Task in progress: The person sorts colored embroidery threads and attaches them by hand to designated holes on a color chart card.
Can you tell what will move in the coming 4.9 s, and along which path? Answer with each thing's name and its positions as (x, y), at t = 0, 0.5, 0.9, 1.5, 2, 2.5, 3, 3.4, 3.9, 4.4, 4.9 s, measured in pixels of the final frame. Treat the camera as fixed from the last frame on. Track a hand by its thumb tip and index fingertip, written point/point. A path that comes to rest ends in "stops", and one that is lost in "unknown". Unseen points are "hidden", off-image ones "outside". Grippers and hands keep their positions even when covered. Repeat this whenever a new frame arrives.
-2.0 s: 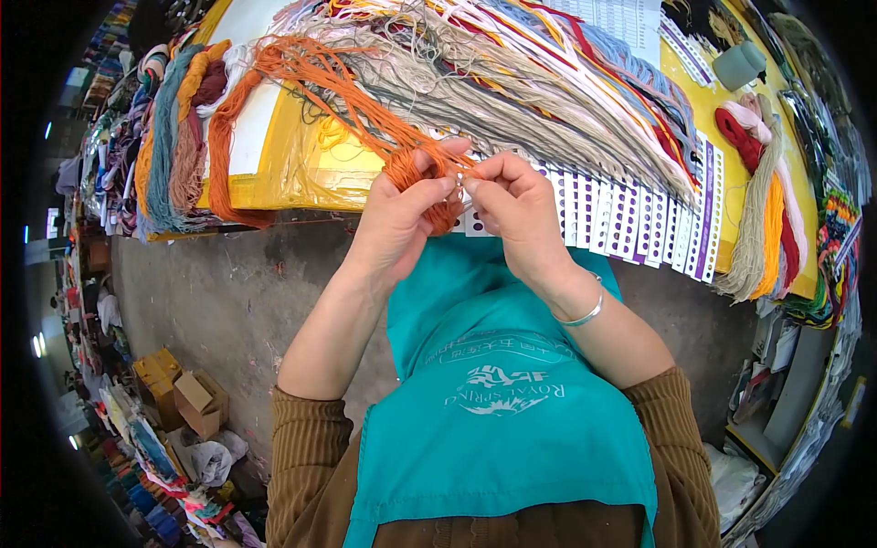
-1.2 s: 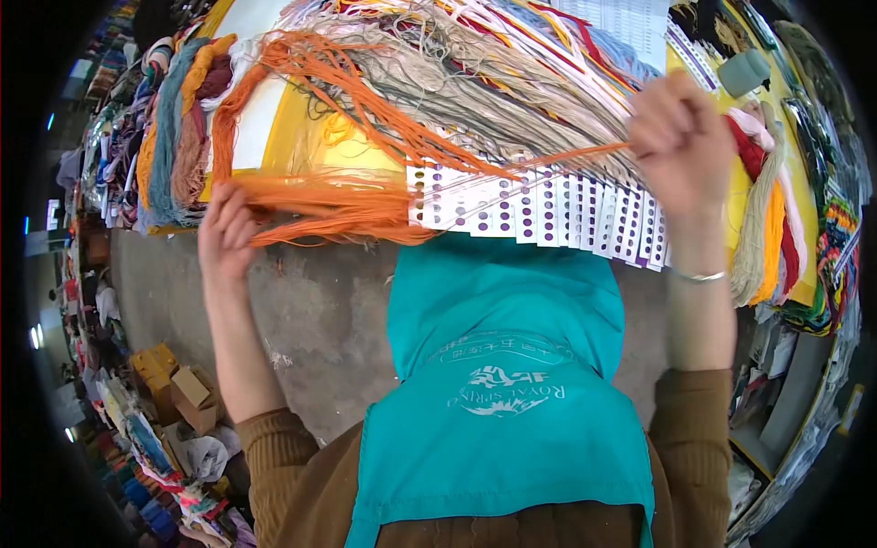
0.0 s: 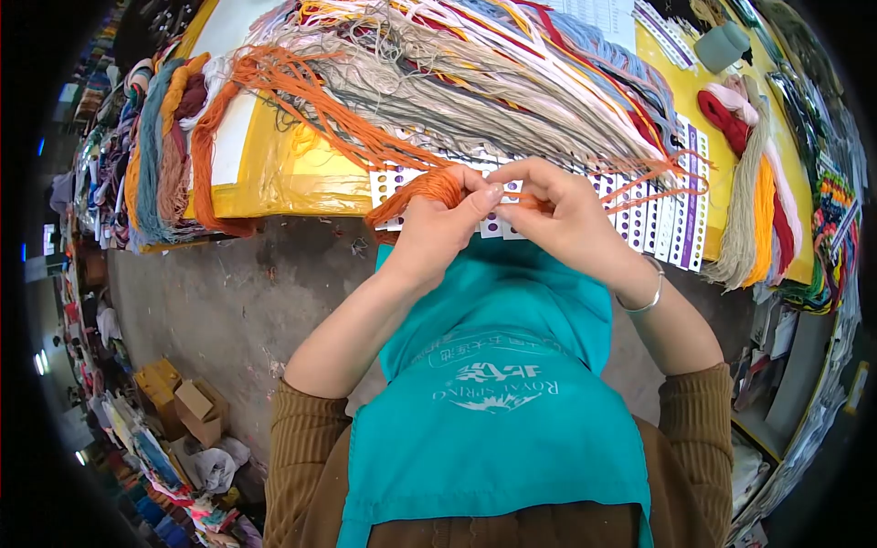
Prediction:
orange thread bundle: (428, 189) (415, 175) (210, 238) (119, 245) (116, 224) (199, 280) (196, 224) (162, 196) (169, 185) (252, 165) (328, 129)
orange thread strand: (630, 192) (690, 169) (811, 129) (749, 45) outside outside (285, 161) (317, 161) (343, 64) (254, 68) (404, 23)
left hand: (492, 187)/(490, 201) (433, 160)/(468, 172) (75, 210)/(77, 204) unknown
right hand: (511, 211)/(503, 188) (581, 123)/(576, 123) unknown

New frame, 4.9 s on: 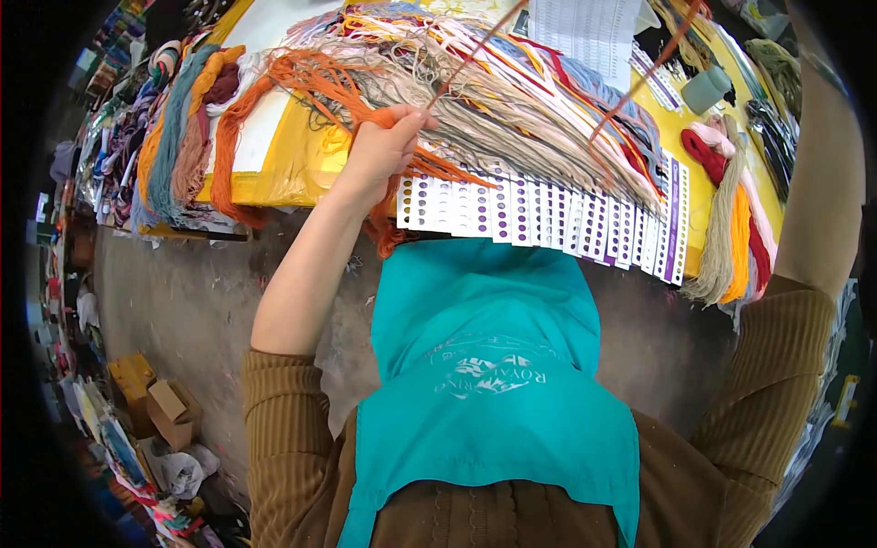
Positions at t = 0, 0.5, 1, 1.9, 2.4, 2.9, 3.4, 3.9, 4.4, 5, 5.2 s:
orange thread bundle: (378, 126) (452, 123) (349, 190) (470, 185) (471, 185) (478, 172) (487, 176) (482, 161) (306, 123) (458, 194) (453, 197)
orange thread strand: (480, 48) (609, 79) (789, 196) (641, 207) (641, 210) (640, 210) (640, 207) (640, 205) (452, 160) hidden hidden
left hand: (424, 112)/(433, 125) (502, 129)/(508, 145) (296, 116)/(326, 95) (518, 188)/(520, 197) (511, 191)/(516, 193) (515, 191)/(518, 196) (529, 189)/(531, 203) (511, 172)/(506, 181) (293, 43)/(303, 43) (456, 147)/(493, 146) (449, 152)/(490, 153)

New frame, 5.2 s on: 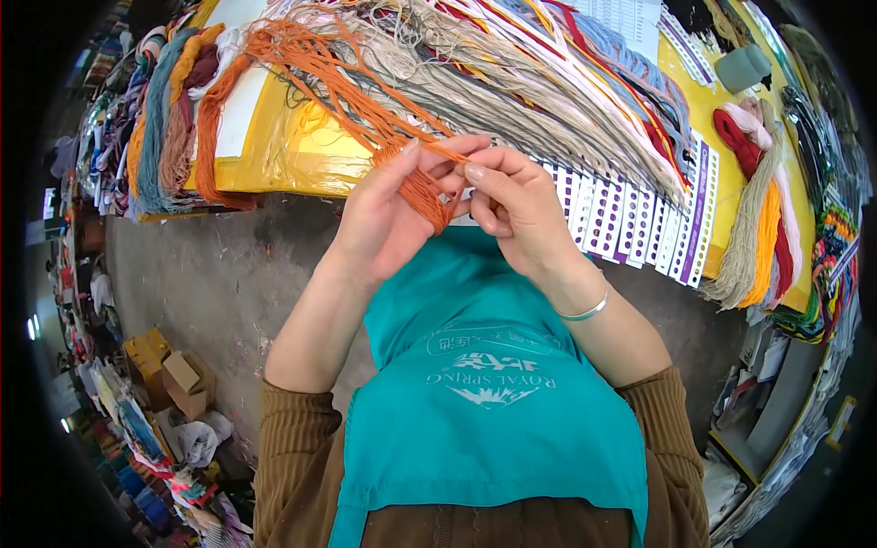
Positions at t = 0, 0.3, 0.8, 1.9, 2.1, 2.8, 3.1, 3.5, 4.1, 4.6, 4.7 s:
orange thread bundle: (425, 196) (416, 168) (422, 165) (421, 166) (381, 187) (211, 260) (233, 175) (471, 156) (464, 154) (468, 149) (472, 147)
orange thread strand: hidden hidden hidden hidden (459, 185) (802, 203) (727, 172) (678, 196) (668, 193) stops
left hand: (417, 142)/(474, 138) (455, 173)/(461, 139) (458, 176)/(465, 141) (448, 171)/(461, 141) (386, 188)/(405, 191) (119, 234)/(123, 235) (294, 114)/(328, 76) (545, 184)/(540, 188) (537, 182)/(533, 168) (537, 176)/(537, 167) (538, 175)/(543, 176)
right hand: (472, 170)/(465, 170) (480, 177)/(475, 174) (484, 174)/(479, 178) (481, 180)/(475, 180) (488, 196)/(484, 203) unknown

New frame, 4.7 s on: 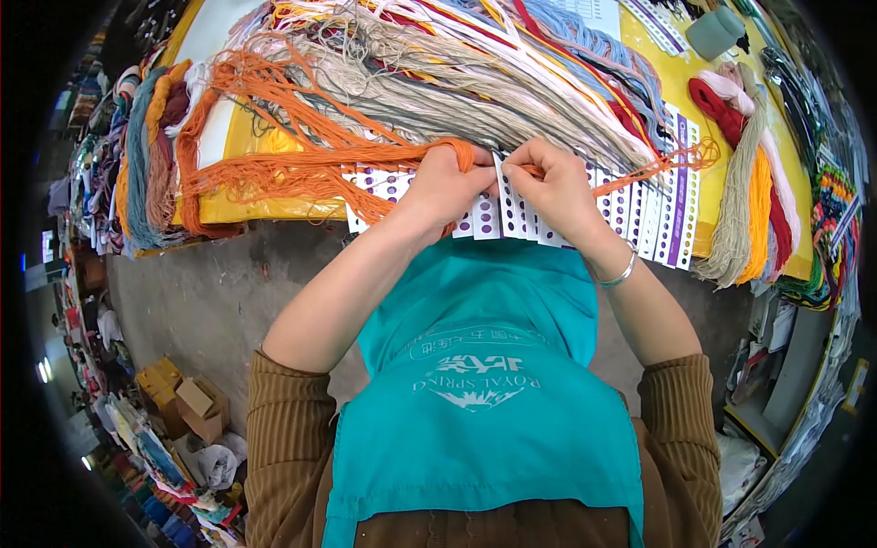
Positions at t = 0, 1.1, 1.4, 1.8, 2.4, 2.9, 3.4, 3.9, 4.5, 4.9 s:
orange thread bundle: (425, 155) (425, 142) (346, 144) (264, 116) (388, 160) (386, 142) stops
orange thread strand: (637, 175) (639, 174) (430, 135) (385, 117) hidden hidden hidden hidden hidden hidden
white punched thread card: (513, 205) (495, 207) (485, 203) (486, 201) hidden hidden hidden hidden hidden hidden
left hand: (496, 174)/(502, 174) (500, 168)/(495, 180) (343, 78)/(319, 96) (231, 50)/(254, 41) (372, 126)/(436, 117) (412, 154)/(423, 115) (409, 158)/(426, 117) (410, 158)/(426, 118) (408, 156)/(427, 120) (415, 152)/(431, 126)
right hand: (512, 171)/(513, 170) (497, 162)/(502, 152) (499, 175)/(506, 152) (502, 176)/(506, 152) (426, 153)/(420, 155) (443, 157)/(442, 162) (447, 156)/(443, 156) (446, 158)/(441, 160) (444, 161)/(437, 162) (436, 167)/(432, 167)

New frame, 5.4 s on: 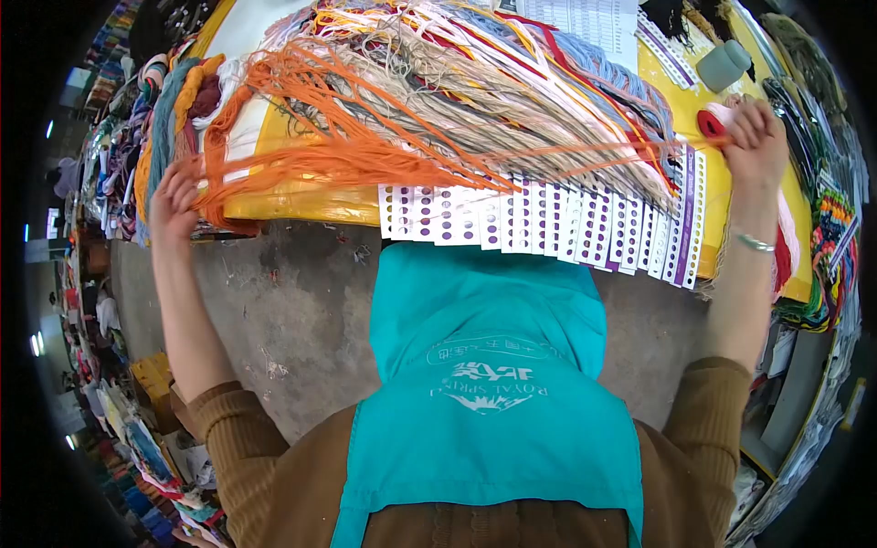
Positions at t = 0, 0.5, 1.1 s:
orange thread bundle: (288, 164) (240, 199) (467, 168)
orange thread strand: (630, 148) (744, 208) (667, 205)
left hand: (170, 168)/(172, 171) (159, 112)/(177, 90) (540, 188)/(532, 196)
right hand: (767, 107)/(767, 120) (825, 143)/(826, 128) (555, 194)/(544, 170)

